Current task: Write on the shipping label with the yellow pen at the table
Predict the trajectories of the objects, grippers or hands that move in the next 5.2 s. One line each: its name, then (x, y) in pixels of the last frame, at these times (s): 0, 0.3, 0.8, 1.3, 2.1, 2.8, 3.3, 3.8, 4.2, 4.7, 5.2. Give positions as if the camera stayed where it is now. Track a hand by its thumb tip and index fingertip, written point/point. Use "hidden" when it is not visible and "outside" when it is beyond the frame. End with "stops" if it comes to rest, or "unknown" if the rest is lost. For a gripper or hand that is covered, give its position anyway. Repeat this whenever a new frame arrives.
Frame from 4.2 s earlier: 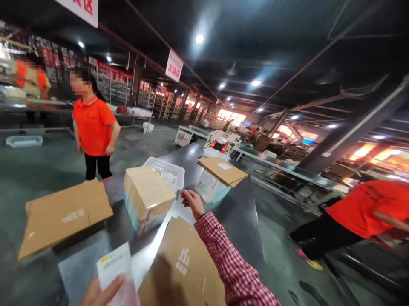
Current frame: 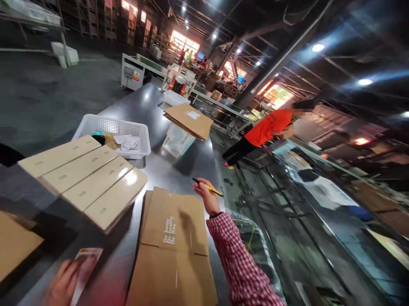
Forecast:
white shipping label: (84, 270) (165, 228) (166, 210) stops
yellow pen: (208, 187) (219, 228) (187, 207) (179, 206) stops
left hand: (89, 271)/(99, 265) (159, 233)/(159, 218) (160, 212)/(163, 204) (161, 214)/(164, 200) stops
right hand: (198, 180)/(196, 178) (209, 216)/(207, 217) (174, 201)/(175, 200) (167, 202)/(167, 207) stops

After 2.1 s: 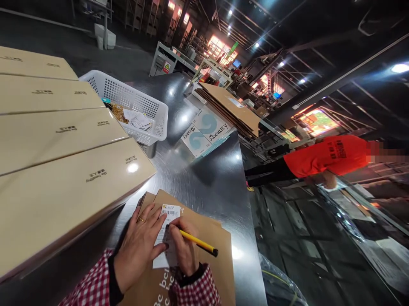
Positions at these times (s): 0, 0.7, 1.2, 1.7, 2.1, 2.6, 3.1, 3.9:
white shipping label: (167, 235) (167, 235) (167, 235) (167, 235) (167, 235) (167, 235) (167, 235) outside
yellow pen: (193, 239) (193, 238) (201, 242) (195, 239) (196, 239) (196, 238) (196, 237) outside
left hand: (158, 238)/(168, 215) (157, 239)/(168, 216) (157, 237)/(168, 215) (158, 237)/(168, 215) (157, 238)/(168, 215) (157, 238)/(168, 214) (157, 238)/(168, 215) (143, 304)/(139, 255)
right hand: (173, 224)/(170, 232) (173, 223)/(169, 232) (178, 222)/(174, 230) (174, 223)/(172, 232) (174, 224)/(172, 232) (175, 222)/(172, 229) (176, 222)/(173, 231) outside/(183, 292)

